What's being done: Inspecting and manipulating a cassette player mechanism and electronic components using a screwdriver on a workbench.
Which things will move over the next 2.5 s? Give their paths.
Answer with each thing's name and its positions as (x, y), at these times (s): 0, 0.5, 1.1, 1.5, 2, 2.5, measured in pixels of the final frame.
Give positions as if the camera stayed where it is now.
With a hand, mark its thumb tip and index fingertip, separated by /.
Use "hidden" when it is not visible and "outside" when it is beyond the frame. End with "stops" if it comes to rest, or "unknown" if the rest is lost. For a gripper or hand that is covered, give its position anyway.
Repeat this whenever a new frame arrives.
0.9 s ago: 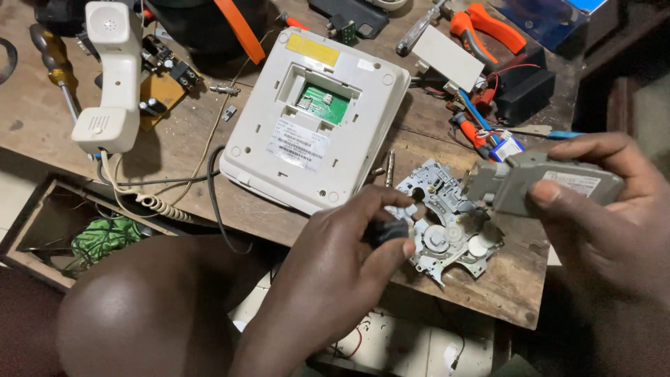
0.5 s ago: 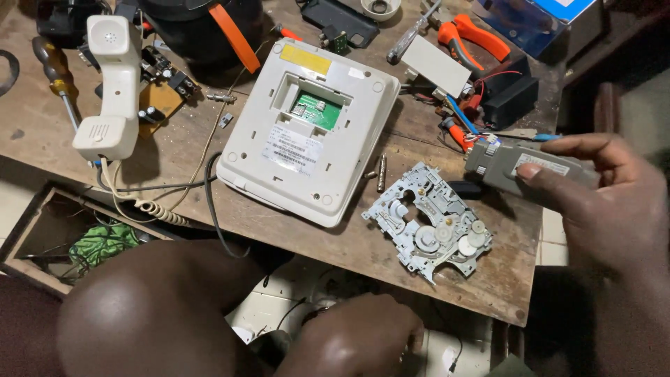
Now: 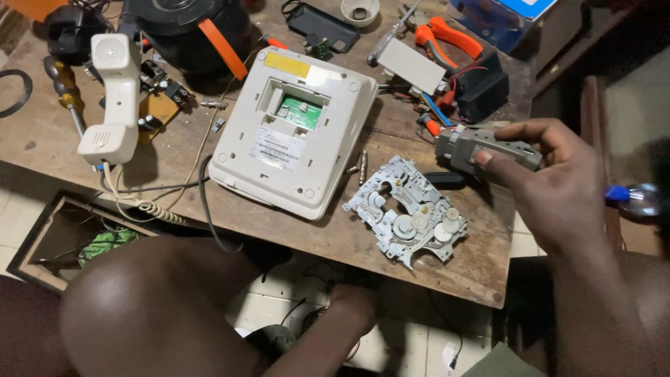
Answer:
grey plastic device with white label: (487, 153) (492, 149) (520, 202) (484, 219) (484, 228) (482, 219)
left hand: (366, 309)/(364, 310) outside unknown
right hand: (483, 163)/(500, 139) (500, 149)/(516, 128) (531, 190)/(518, 170) (502, 206)/(496, 192) (494, 213)/(500, 201) (371, 270)/(394, 187)

